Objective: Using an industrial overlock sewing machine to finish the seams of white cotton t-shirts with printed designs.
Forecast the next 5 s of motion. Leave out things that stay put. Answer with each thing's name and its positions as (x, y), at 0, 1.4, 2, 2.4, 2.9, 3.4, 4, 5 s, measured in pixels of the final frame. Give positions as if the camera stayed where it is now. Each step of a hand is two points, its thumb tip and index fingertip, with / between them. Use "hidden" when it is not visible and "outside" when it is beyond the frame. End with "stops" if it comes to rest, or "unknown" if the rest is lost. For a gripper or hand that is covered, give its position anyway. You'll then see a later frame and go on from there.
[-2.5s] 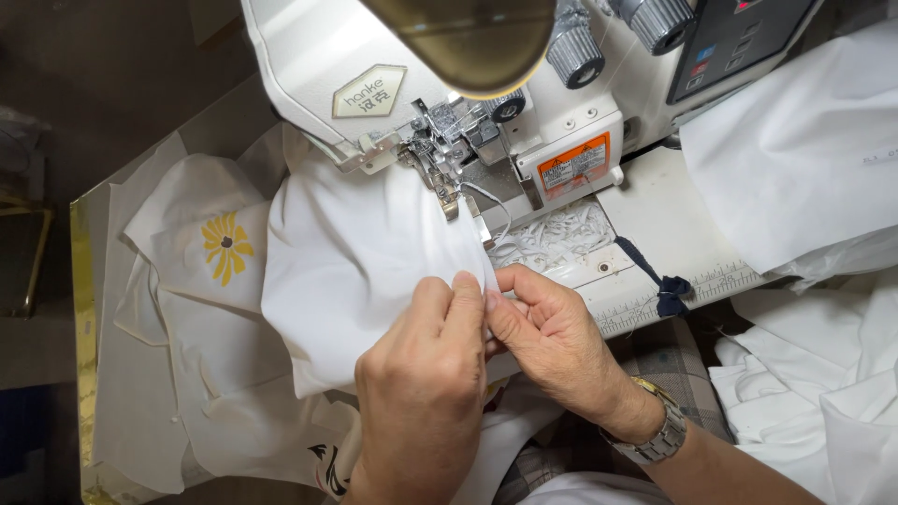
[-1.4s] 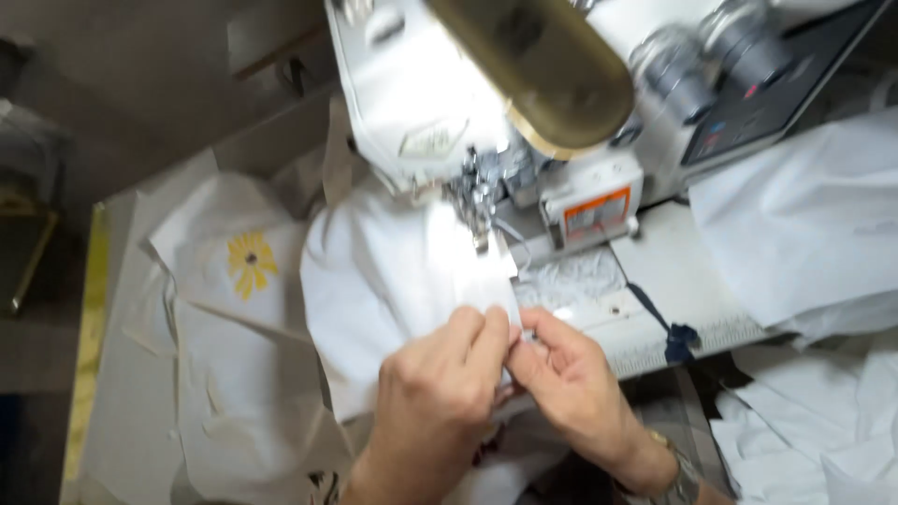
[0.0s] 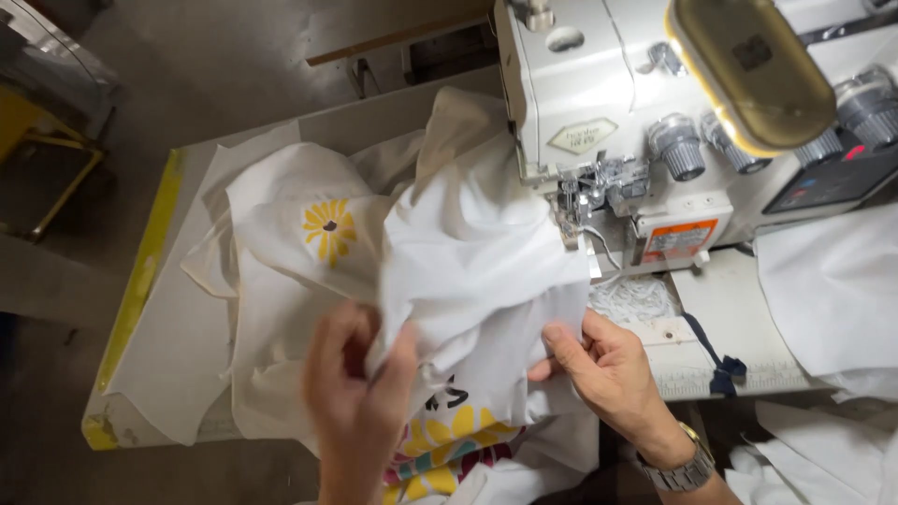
white t-shirt with flower print: (407, 302) (395, 273) (393, 292) (397, 291) (413, 293) (425, 277) (458, 265) (471, 275)
left hand: (421, 344)/(386, 369) (446, 334)/(355, 283) (365, 324)/(380, 274) (324, 333)/(290, 323) (473, 311)/(486, 301) (450, 317)/(472, 299) (549, 326)/(552, 303) (615, 312)/(592, 313)
right hand: (548, 332)/(536, 325) (525, 346)/(530, 360) (533, 341)/(536, 353) (529, 340)/(541, 355) (574, 386)/(565, 389) (580, 372)/(570, 357) (584, 358)/(569, 329) (585, 353)/(567, 337)

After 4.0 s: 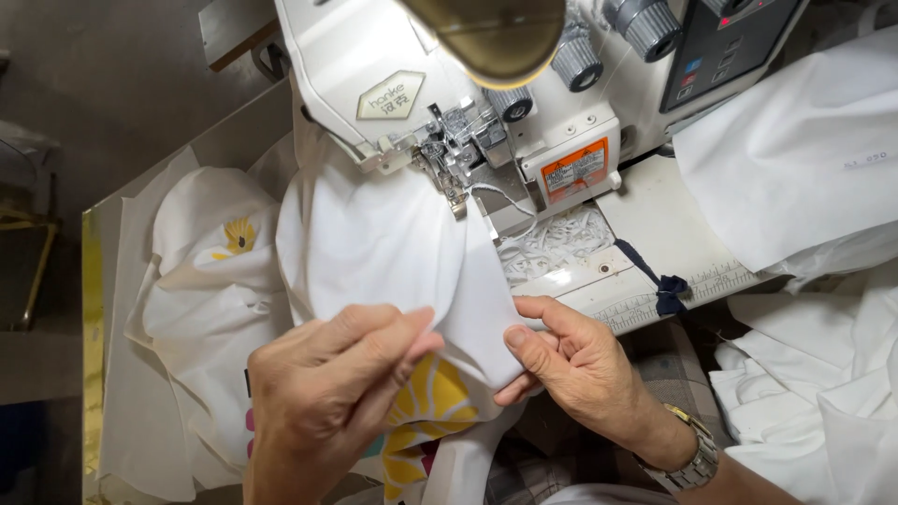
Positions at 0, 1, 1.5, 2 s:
white t-shirt with flower print: (337, 281) (353, 290) (329, 285) (319, 276)
left hand: (433, 336)/(430, 310) (505, 301)/(487, 304) (489, 310)/(474, 282) (446, 293)/(429, 277)
right hand: (510, 340)/(497, 308) (508, 336)/(492, 319) (497, 307)/(485, 301) (517, 309)/(503, 298)

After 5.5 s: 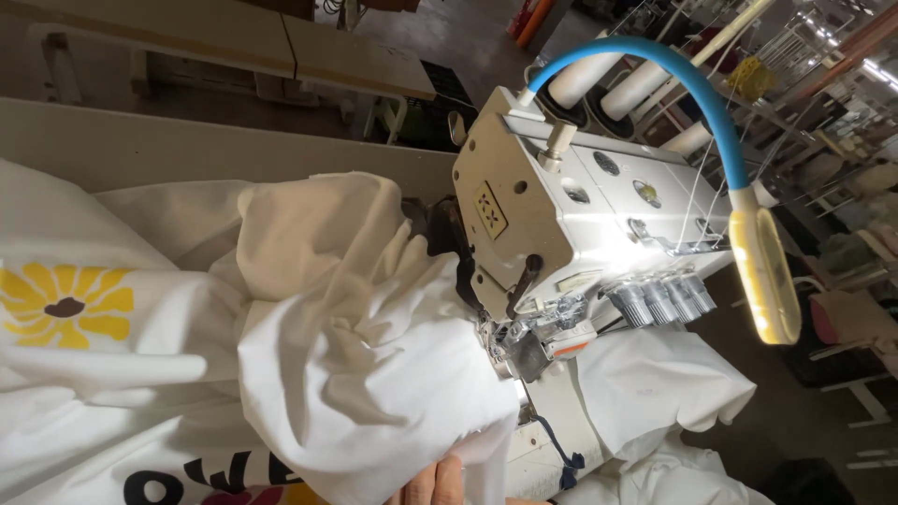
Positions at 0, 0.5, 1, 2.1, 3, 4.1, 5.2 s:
white t-shirt with flower print: hidden hidden hidden (412, 422) (452, 417) (466, 433) (488, 421)

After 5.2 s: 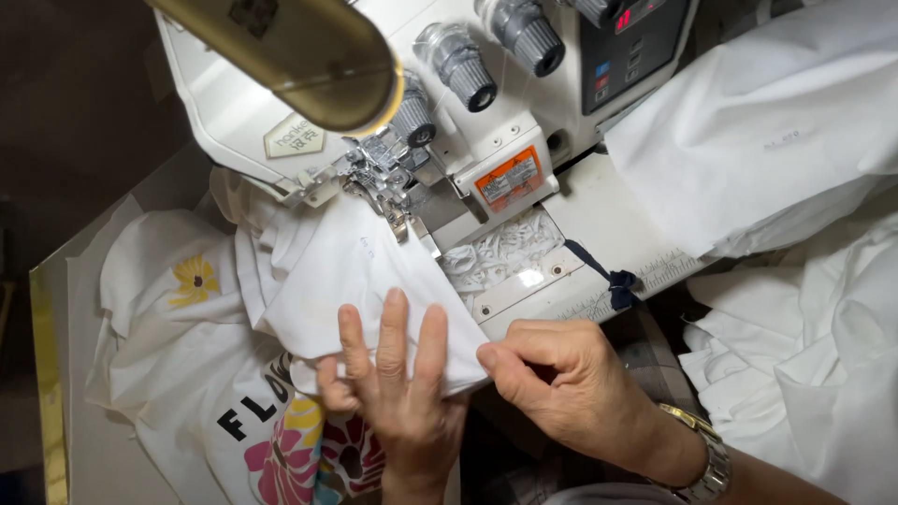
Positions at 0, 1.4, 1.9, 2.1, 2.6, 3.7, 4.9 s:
white t-shirt with flower print: (288, 330) (264, 340) (328, 344) (287, 353) (304, 371) (219, 408) (336, 379)
left hand: (477, 372)/(449, 329) (451, 369)/(410, 345) (290, 292)/(291, 286) (268, 334)/(257, 306) (311, 360)/(304, 321) (313, 351)/(317, 352) (298, 283)/(288, 301)
right hand: (482, 355)/(525, 393) (426, 290)/(428, 325) (517, 228)/(495, 250) (544, 337)/(526, 360) (540, 460)/(547, 462) (404, 374)/(404, 355) (497, 285)/(498, 299)

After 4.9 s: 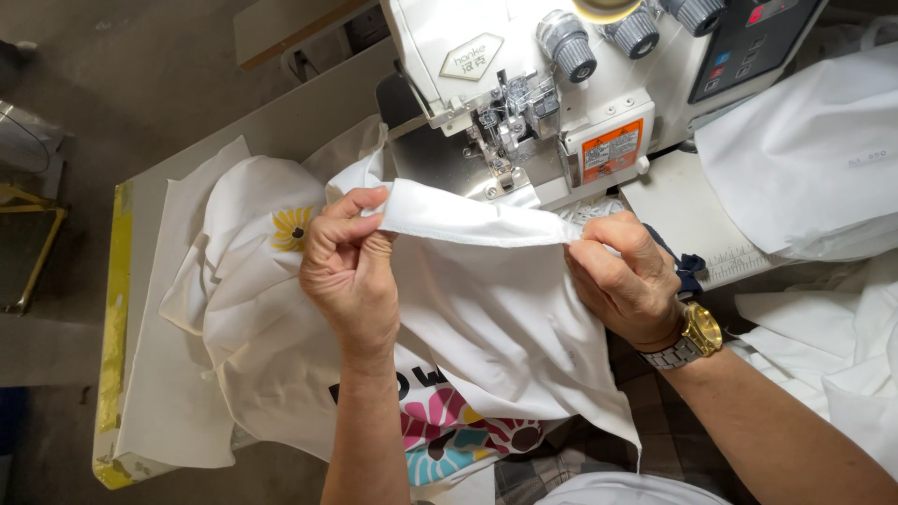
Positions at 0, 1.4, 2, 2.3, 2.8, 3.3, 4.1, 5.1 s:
white t-shirt with flower print: (407, 302) (407, 303) (403, 297) (403, 305) (403, 341) (361, 301) (433, 298) (401, 271)
left hand: (387, 211)/(376, 226) (431, 198)/(432, 212) (328, 212)/(325, 214) (359, 193)/(365, 190) (501, 240)/(500, 218) (484, 224)/(489, 222) (480, 195)/(476, 203) (445, 302)/(421, 290)
right hand: (569, 238)/(566, 252) (533, 210)/(521, 212) (607, 216)/(598, 221) (606, 291)/(583, 297) (522, 242)/(521, 240) (520, 202)/(530, 216) (531, 259)/(523, 276) (525, 272)/(545, 302)

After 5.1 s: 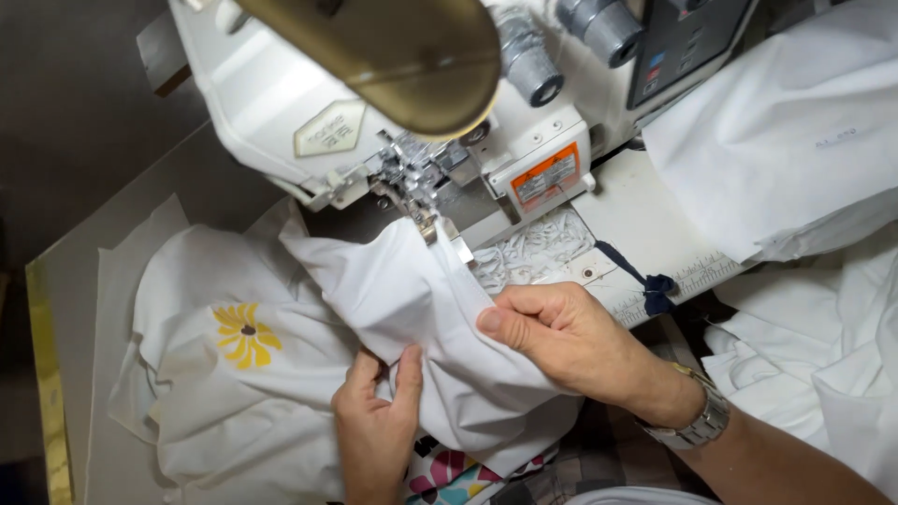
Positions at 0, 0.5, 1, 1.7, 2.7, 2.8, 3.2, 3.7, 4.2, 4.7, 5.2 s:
white t-shirt with flower print: (344, 337) (350, 349) (369, 347) (363, 354) (332, 340) (333, 341) (321, 328) (327, 344) (324, 351) (306, 314) (384, 252)
left hand: (403, 356)/(374, 345) (310, 388)/(317, 380) (280, 343)/(284, 333) (352, 379)/(342, 407) (335, 366)/(336, 354) (332, 366)/(329, 354) (309, 348)/(296, 340) (296, 338)/(273, 329) (301, 332)/(255, 329) (403, 321)/(409, 281) (440, 280)/(468, 253)
right hand: (483, 321)/(509, 352) (492, 341)/(492, 348) (489, 323)/(480, 321) (473, 347)/(438, 333) (491, 364)/(480, 340) (494, 363)/(485, 325) (472, 335)/(452, 306) (462, 334)/(468, 322) (459, 369)/(472, 372) (454, 397)/(459, 336) (406, 393)/(447, 267)

